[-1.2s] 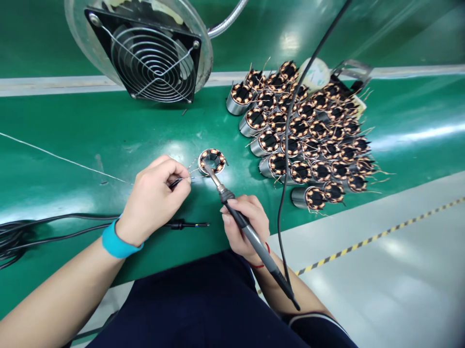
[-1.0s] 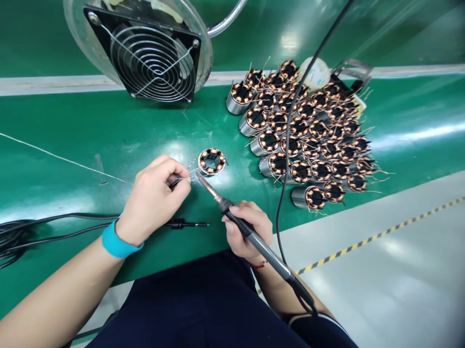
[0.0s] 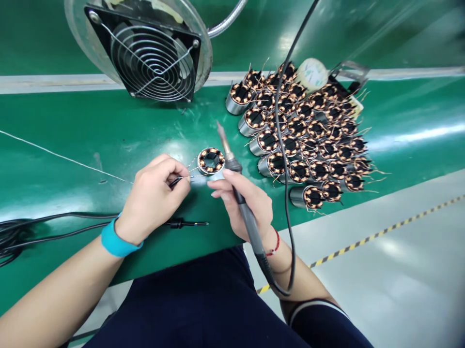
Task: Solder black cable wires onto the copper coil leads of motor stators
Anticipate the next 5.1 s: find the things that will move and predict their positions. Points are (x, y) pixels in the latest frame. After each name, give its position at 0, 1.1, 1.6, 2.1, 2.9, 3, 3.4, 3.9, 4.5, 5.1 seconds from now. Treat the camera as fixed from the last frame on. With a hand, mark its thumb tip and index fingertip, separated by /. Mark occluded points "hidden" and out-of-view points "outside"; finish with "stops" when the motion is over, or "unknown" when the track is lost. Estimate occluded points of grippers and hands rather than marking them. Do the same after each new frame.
grey soldering iron: (242, 201) (219, 181) (209, 178) (208, 184) (206, 185) (202, 198) (294, 192) (234, 188) (202, 178) (211, 171)
thin silver solder wire: (94, 169) (89, 167) outside stops
copper-wound motor stator: (211, 162) (206, 162) (202, 170) (198, 177) (152, 142) stops
copper-wound motor stator: (272, 165) (272, 165) (272, 165) (272, 165) (272, 165) (272, 165) (272, 163) (222, 175) (193, 183) (201, 178)
black power cable: (65, 215) (63, 213) (47, 220) (52, 228) (74, 212) stops
left hand: (184, 179)/(187, 181) (182, 178)/(186, 178) (182, 174)/(176, 180) (185, 174)/(180, 188) (59, 115)/(89, 115) (80, 130)/(110, 130) (183, 171)/(192, 180) (189, 176)/(191, 176) (176, 164)/(175, 178) (184, 173)/(180, 186)
right hand: (223, 195)/(220, 173) (208, 180)/(199, 163) (204, 180)/(192, 159) (196, 183)/(187, 166) (195, 183)/(182, 168) (197, 199)/(181, 188) (291, 194)/(275, 182) (239, 194)/(218, 183) (188, 199)/(179, 179) (194, 190)/(192, 168)

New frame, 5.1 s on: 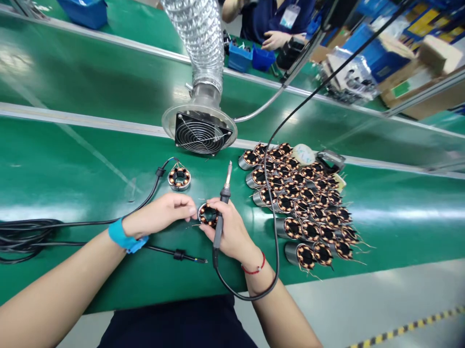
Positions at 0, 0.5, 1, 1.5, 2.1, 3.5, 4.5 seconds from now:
grey soldering iron: (221, 213) (227, 211) (229, 207) (244, 215) (241, 220) (236, 226) (246, 244)
thin silver solder wire: (102, 155) (102, 155) (102, 155) (102, 155) (102, 155) (135, 174) (138, 170)
copper-wound motor stator: (208, 215) (212, 211) (215, 207) (221, 214) stops
black power cable: (76, 244) (76, 244) (89, 244) (85, 247) (85, 249) (95, 246) (96, 248)
left hand: (201, 210)/(194, 220) (198, 224)/(192, 231) (196, 250)/(197, 243) (202, 226)/(197, 230) (200, 226)/(191, 228) (205, 219)/(198, 229) (197, 202)/(197, 207)
right hand: (203, 225)/(208, 207) (208, 222)/(213, 201) (220, 221)/(215, 198) (224, 219)/(231, 200) (215, 224)/(229, 202) (209, 227)/(224, 209) (235, 240)/(238, 225)

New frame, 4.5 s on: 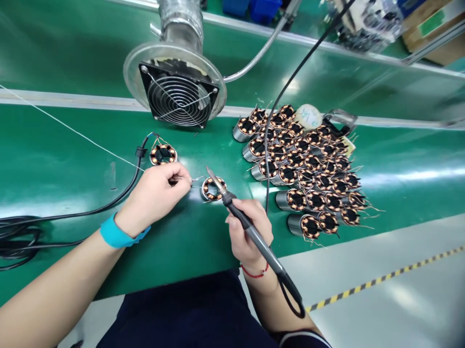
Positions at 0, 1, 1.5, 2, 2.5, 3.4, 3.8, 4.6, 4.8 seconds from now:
grey soldering iron: (244, 221) (245, 226) (246, 223) (241, 217) (222, 188) (241, 213) (245, 241) stops
thin silver solder wire: (105, 150) (118, 155) (119, 156) (106, 154) (83, 153) (111, 147) (128, 148) (132, 150) (133, 151)
black power cable: (73, 243) (79, 240) (80, 240) (74, 243) (67, 246) (77, 245) (82, 239) (85, 236) (86, 236)
right hand: (231, 219)/(232, 202) (231, 221)/(231, 207) (232, 219)/(234, 204) (225, 211)/(229, 187) (202, 188)/(207, 162) (227, 206)/(230, 184) (228, 234)/(235, 227) stops

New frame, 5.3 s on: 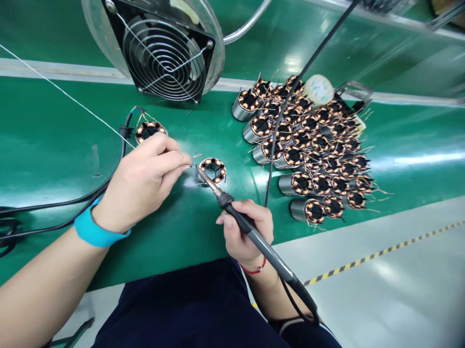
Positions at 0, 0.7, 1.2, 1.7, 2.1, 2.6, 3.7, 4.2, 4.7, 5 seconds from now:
grey soldering iron: (243, 223) (248, 206) (229, 190) (223, 189) (225, 191) (229, 197) (257, 235) (256, 233) stops
thin silver solder wire: (98, 118) (94, 115) (85, 109) (73, 133) (78, 102) (83, 108) (102, 150) (101, 149) (100, 152) (98, 153)
black power cable: (62, 226) (64, 223) (57, 226) (52, 230) (48, 229) (56, 224) (78, 218) stops
left hand: (186, 165)/(190, 164) (186, 164)/(190, 164) (185, 165)/(191, 167) (188, 174)/(192, 181) (189, 182)/(199, 183) (186, 182)/(192, 187) (190, 180)/(192, 183) stops
right hand: (223, 218)/(234, 205) (233, 206)/(244, 180) (212, 186)/(211, 158) (206, 185)/(206, 160) (205, 186)/(207, 158) (216, 188)/(208, 161) (242, 231)/(237, 215) (238, 231)/(234, 215) stops

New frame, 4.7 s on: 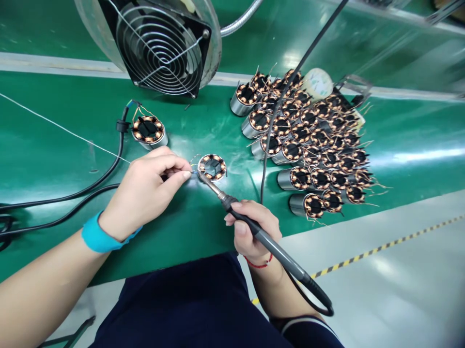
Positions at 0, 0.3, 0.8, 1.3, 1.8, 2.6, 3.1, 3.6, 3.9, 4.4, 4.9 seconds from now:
grey soldering iron: (252, 225) (252, 224) (250, 224) (253, 224) (250, 198) (233, 182) (248, 227) (249, 224) (251, 225) (246, 181) (230, 181)
thin silver solder wire: (94, 145) (93, 146) (94, 147) (96, 148) (93, 146) (94, 137) (98, 141) (98, 139) (99, 140) (93, 138) (85, 131)
right hand: (234, 222)/(231, 205) (236, 222)/(234, 205) (233, 221)/(232, 205) (237, 223)/(236, 204) (231, 191)/(235, 163) (219, 175)/(219, 149) (231, 224)/(230, 208) (232, 223)/(233, 205) (234, 222)/(236, 204) (226, 174)/(219, 148) (211, 179)/(211, 154)

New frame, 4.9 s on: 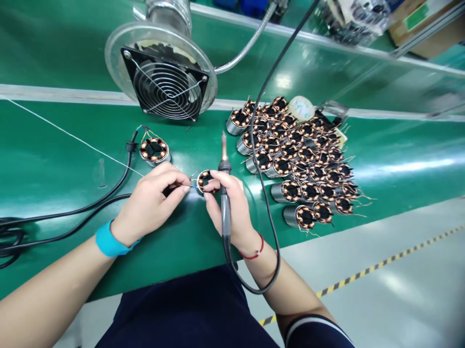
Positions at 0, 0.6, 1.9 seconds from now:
grey soldering iron: (225, 195) (222, 191) (213, 198)
thin silver solder wire: (103, 154) (116, 141) (76, 159)
copper-wound motor stator: (207, 182) (206, 181) (201, 196)
black power cable: (84, 221) (89, 220) (37, 247)
left hand: (187, 186)/(188, 189) (191, 189)/(195, 180) (188, 190)/(179, 204)
right hand: (209, 193)/(209, 172) (209, 191)/(205, 171) (197, 202)/(194, 182)

